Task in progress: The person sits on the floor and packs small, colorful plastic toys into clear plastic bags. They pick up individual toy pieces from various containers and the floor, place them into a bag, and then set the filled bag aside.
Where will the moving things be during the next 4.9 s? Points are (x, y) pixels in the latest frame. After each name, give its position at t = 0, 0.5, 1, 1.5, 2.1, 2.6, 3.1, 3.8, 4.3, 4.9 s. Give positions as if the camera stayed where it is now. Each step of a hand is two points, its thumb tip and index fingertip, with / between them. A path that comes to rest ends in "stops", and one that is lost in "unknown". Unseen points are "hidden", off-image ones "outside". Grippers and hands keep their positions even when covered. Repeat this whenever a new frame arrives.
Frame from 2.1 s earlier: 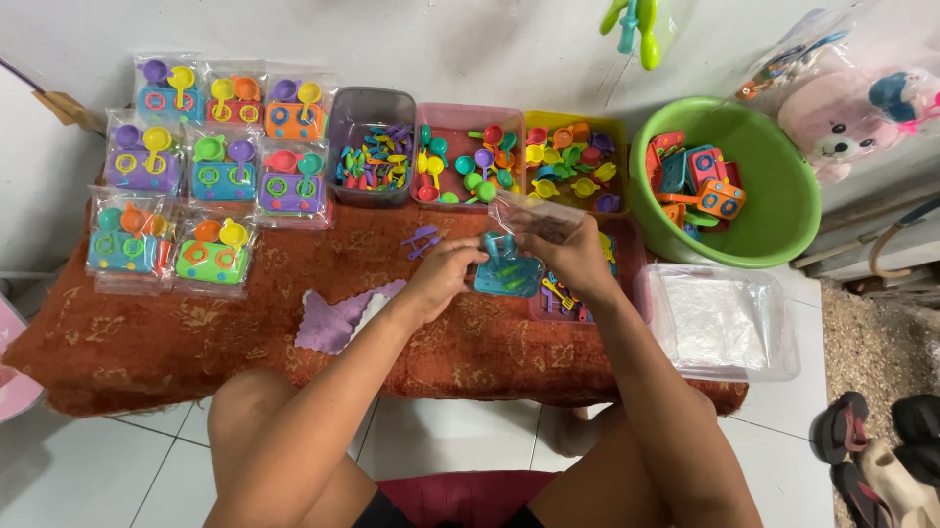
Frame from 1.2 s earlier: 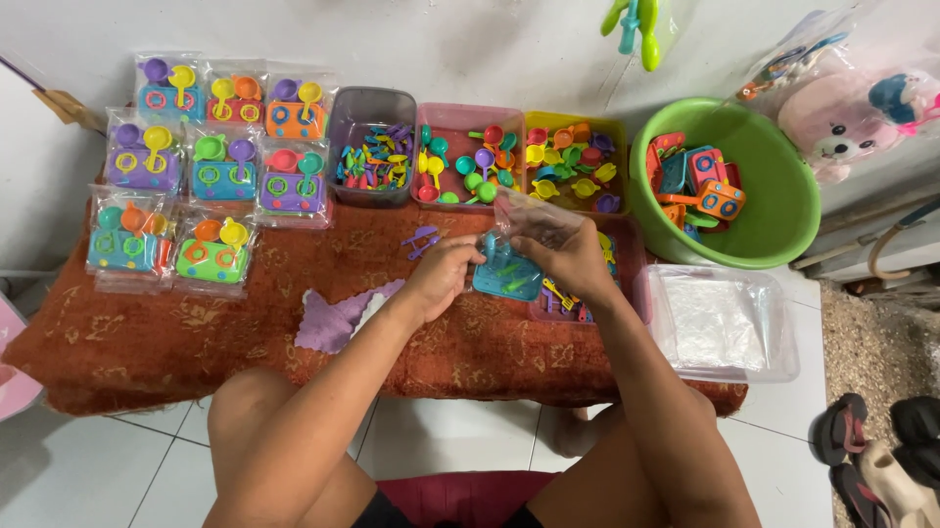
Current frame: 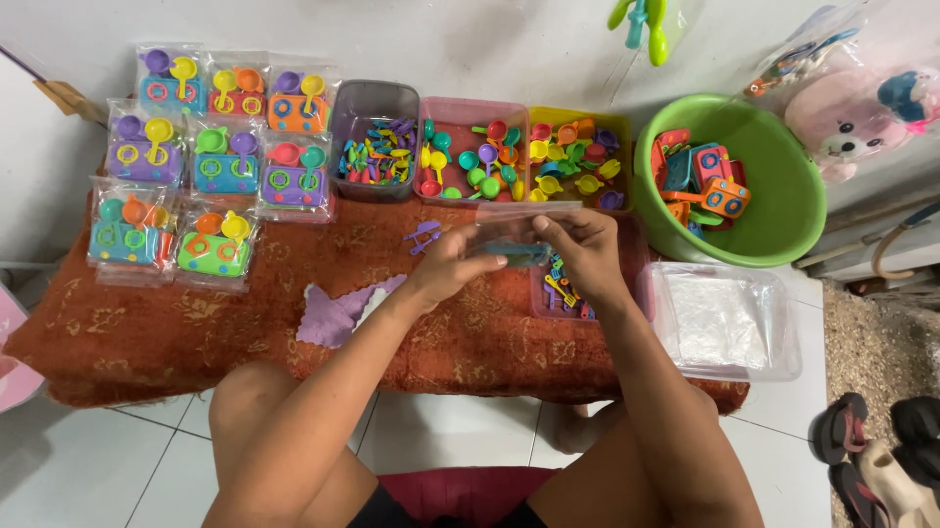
clear plastic bag: (520, 232) (451, 221) (370, 184) (355, 191) (385, 201) (441, 219) (480, 252) (496, 262) stops
blue toy stove: (511, 254) (437, 292) (367, 274) (351, 270) (383, 272) (424, 272) (459, 304) (473, 309) (482, 303) (482, 304)
purple toy utensils: (423, 236) (423, 236) hidden hidden (458, 263) (498, 233) (513, 224) (533, 214) (518, 214) (514, 216)
left hand: (507, 265)/(515, 228) (455, 207)/(472, 193) (364, 185)/(378, 160) (346, 186)/(366, 163) (375, 195)/(392, 178) (430, 211)/(445, 199) (492, 248)/(499, 236) (515, 263)/(521, 244) (521, 271)/(527, 247) (522, 262)/(527, 249)
right hand: (531, 220)/(527, 213) (480, 265)/(483, 252) (428, 269)/(431, 256) (422, 283)/(417, 277) (501, 253)/(496, 239) (526, 223)/(529, 201) (540, 217)/(540, 214) (567, 221)/(583, 190) (547, 215)/(566, 188) (538, 218)/(555, 193)

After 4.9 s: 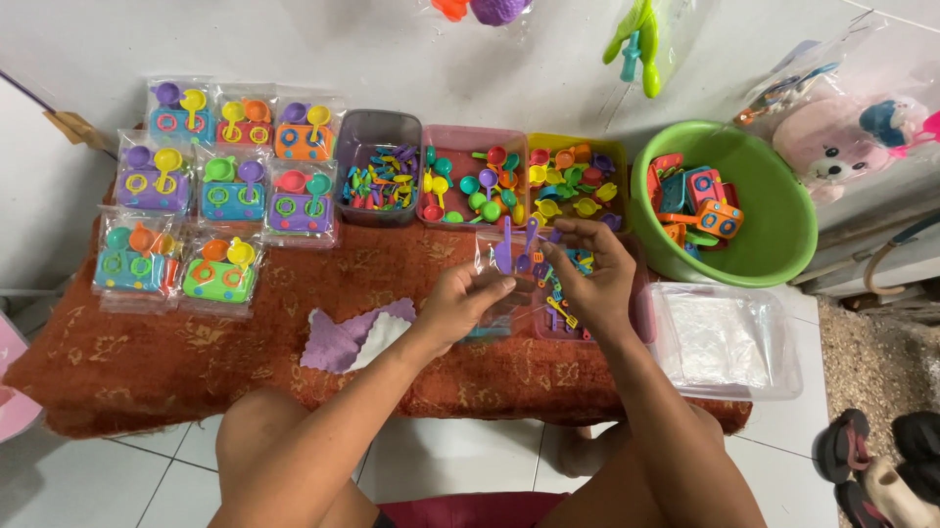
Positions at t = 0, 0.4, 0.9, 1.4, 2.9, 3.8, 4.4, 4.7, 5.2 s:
clear plastic bag: (501, 282) (499, 282) (498, 280) (498, 285) (523, 342) (511, 477) (462, 416) (447, 397) (449, 395)
blue toy stove: (488, 329) (486, 329) (485, 327) (482, 329) (497, 408) outside (492, 491) (489, 459) (485, 470)
purple toy utensils: (523, 246) (514, 254) (506, 276) (504, 265) (525, 323) (493, 475) (462, 441) (453, 421) (461, 421)
left hand: (527, 287)/(531, 274) (517, 281)/(521, 272) (517, 280)/(520, 261) (511, 278)/(513, 259) (503, 394)/(521, 362) (508, 509)/(514, 504) (512, 511)/outside (480, 497)/(494, 481) (448, 448)/(468, 434)
right hand: (541, 243)/(557, 220) (530, 252)/(542, 232) (523, 264)/(529, 254) (508, 264)/(512, 250) (549, 302)/(548, 294) (530, 444)/(529, 427) (505, 474)/(513, 418) (500, 449)/(506, 430) (497, 457)/(499, 442)

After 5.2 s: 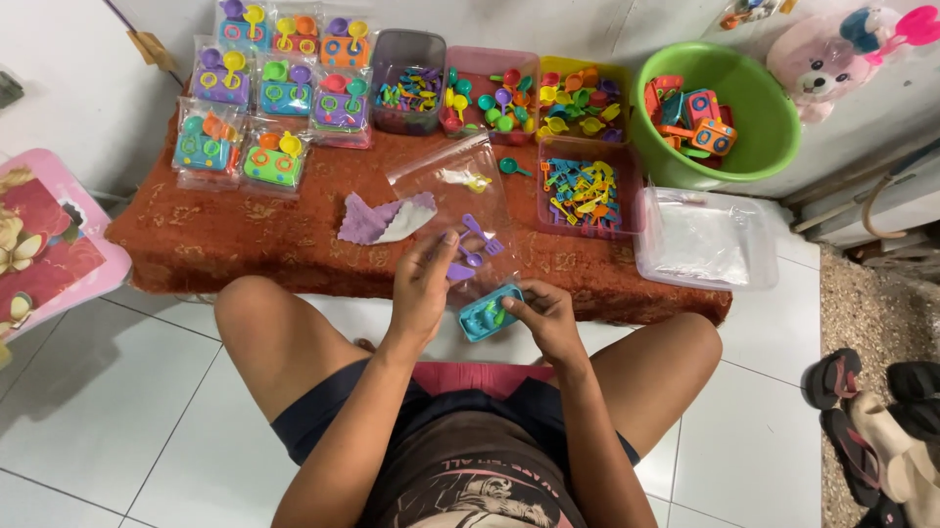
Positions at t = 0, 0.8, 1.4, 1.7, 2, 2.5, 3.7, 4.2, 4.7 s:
clear plastic bag: (463, 227) (472, 224) (448, 244) (460, 264) (464, 271) (468, 240) (467, 274) (482, 270) (490, 279)
purple toy utensils: (472, 249) (484, 262) (470, 278) (471, 282) (473, 284) (478, 273) (479, 290) (486, 289) (491, 287)
left hand: (461, 235)/(477, 234) (480, 246)/(478, 221) (461, 245)/(465, 240) (463, 248)/(463, 243) (465, 245)/(464, 236) (463, 271)/(460, 241) (473, 257)/(464, 245) (473, 250)/(492, 239) (494, 254)/(496, 278)
right hand: (501, 301)/(503, 291) (506, 302)/(508, 288) (504, 300)/(512, 279) (503, 300)/(509, 280) (502, 301)/(508, 282) (513, 294)/(522, 274) (501, 302)/(508, 283) stops

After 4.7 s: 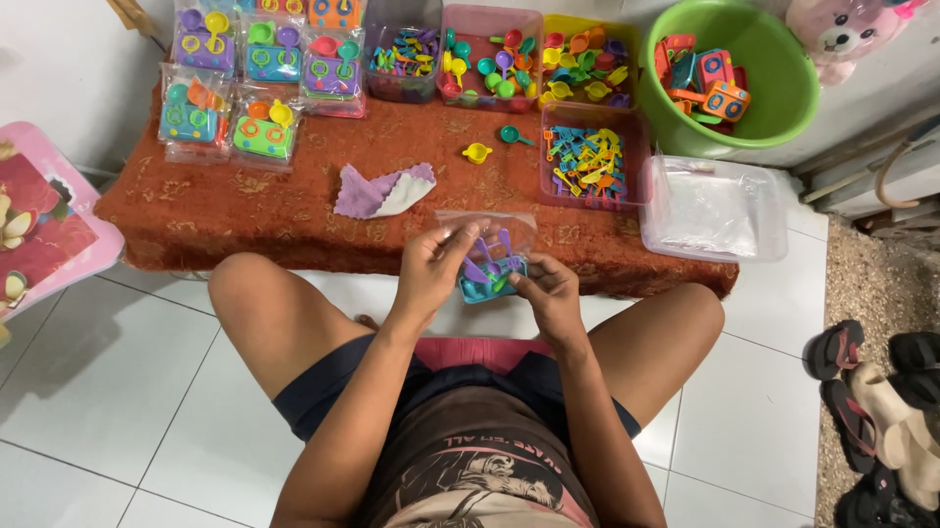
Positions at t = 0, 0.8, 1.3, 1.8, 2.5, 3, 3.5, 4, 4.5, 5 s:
clear plastic bag: (489, 249) (497, 241) (504, 277) (508, 278) (511, 285) (507, 277) (509, 265) (505, 229) (428, 203) (432, 211)
blue toy stove: (492, 280) (493, 275) (498, 306) (498, 317) (500, 318) (500, 311) (499, 310) (477, 281) (456, 254) (444, 268)
purple toy utensils: (491, 258) (491, 256) (491, 280) (494, 292) (499, 308) (500, 306) (501, 304) hidden hidden hidden
left hand: (493, 223)/(496, 248) (493, 253)/(484, 215) (495, 307)/(494, 278) (480, 282)/(487, 267) (480, 286)/(491, 280) (483, 279)/(491, 272) (497, 285)/(498, 270) (506, 276)/(451, 219) (435, 213)/(447, 194) (424, 215)/(443, 208)
right hand: (509, 275)/(514, 257) (513, 265)/(508, 260) (520, 260)/(520, 251) (514, 268)/(519, 261) (522, 257)/(518, 256) (500, 277)/(511, 251) (523, 251)/(524, 245) (504, 240)/(508, 240) (460, 172)/(455, 161) (514, 151)/(519, 149)

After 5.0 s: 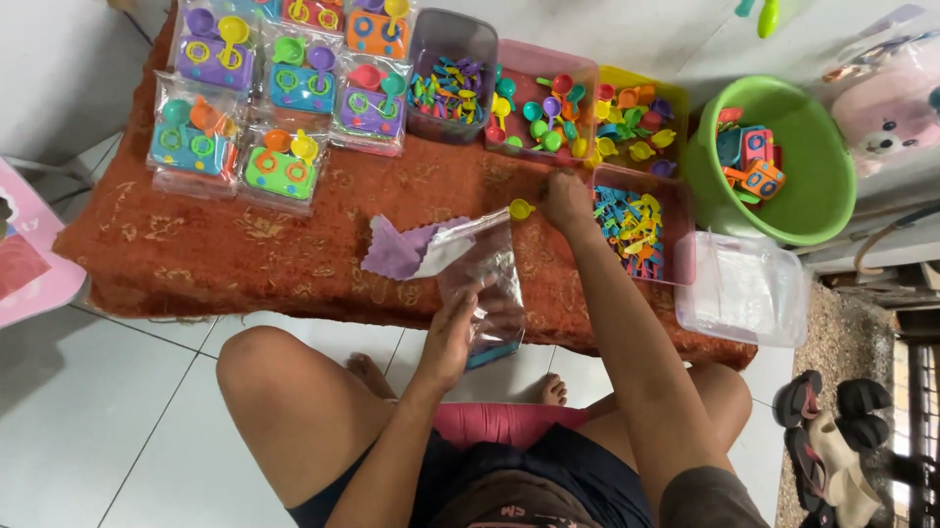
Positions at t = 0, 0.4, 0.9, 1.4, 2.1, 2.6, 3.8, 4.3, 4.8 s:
clear plastic bag: (482, 286) (506, 303) (548, 349) (581, 380) (583, 394) (587, 383) (570, 329) (562, 299) (565, 292)
blue toy stove: (492, 353) (508, 371) (539, 421) (556, 446) (562, 458) (565, 455) (567, 412) (567, 388) (567, 375)
teal toy frying pan: (551, 197) (548, 203) (593, 280) (609, 331) (608, 371) (597, 372) (571, 372) (567, 348) (575, 340)
left hand: (476, 293)/(491, 280) (511, 311)/(525, 315) (544, 359)/(549, 356) (587, 386)/(592, 375) (586, 396)/(597, 377) (589, 397)/(600, 376) (582, 414)/(588, 376) (589, 372)/(599, 361) (574, 342)/(588, 358)
right hand: (544, 198)/(548, 195) (558, 206)/(550, 198) (588, 290)/(590, 274) (594, 349)/(605, 323) (602, 355)/(609, 345) (598, 362)/(604, 325) (608, 367)/(608, 339) (578, 368)/(587, 345) (583, 359)/(586, 342)

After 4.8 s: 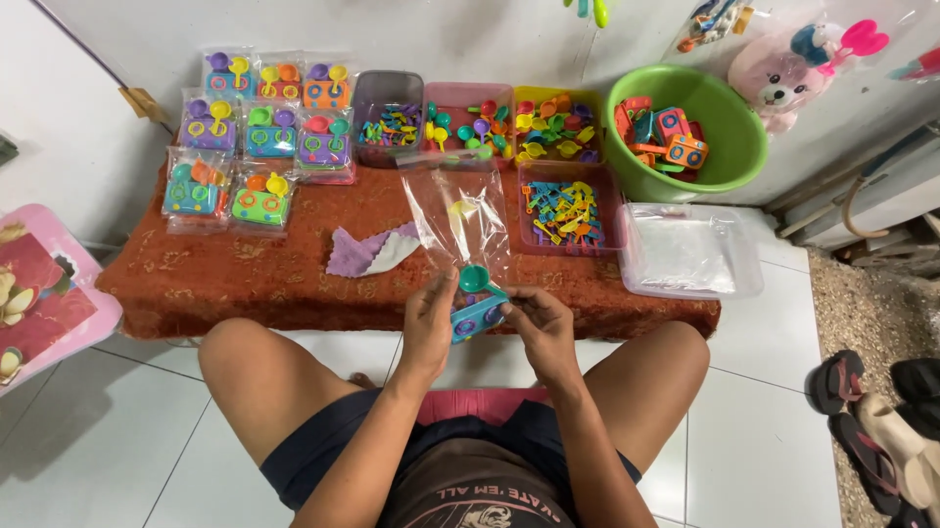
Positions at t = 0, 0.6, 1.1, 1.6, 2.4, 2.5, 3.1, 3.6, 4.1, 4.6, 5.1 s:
clear plastic bag: (461, 242) (456, 241) (455, 250) (446, 246) (436, 254) (417, 256) (417, 256) (475, 277) (507, 307) (517, 321) (514, 318)
blue toy stove: (477, 315) (477, 319) (472, 322) (469, 323) (452, 316) (436, 315) (425, 310) (466, 341) (491, 369) (493, 382) (494, 381)
teal toy frying pan: (473, 279) (471, 280) (470, 287) (472, 291) (460, 299) (443, 296) (432, 296) (479, 330) (509, 357) (512, 369) (514, 367)
yellow toy pot: (461, 210) (461, 210) (461, 210) (461, 210) (461, 210) (461, 210) (463, 220) (507, 190) (516, 221) (521, 257) (512, 293)
left hand: (459, 271)/(482, 290) (458, 268)/(473, 290) (461, 272)/(466, 274) (461, 275)/(463, 273) (442, 283)/(451, 275) (423, 283)/(432, 275) (415, 285)/(428, 278) (459, 307)/(475, 306) (495, 332)/(503, 323) (502, 342)/(511, 332) (503, 340)/(508, 327)
right hand: (502, 308)/(503, 293) (511, 297)/(502, 292) (501, 300)/(493, 291) (498, 305)/(494, 295) (488, 289)/(482, 279) (493, 269)/(489, 264) (475, 218)/(478, 213) (516, 198)/(520, 193) (511, 242)/(530, 225) (525, 253)/(523, 239) (517, 274)/(522, 256)

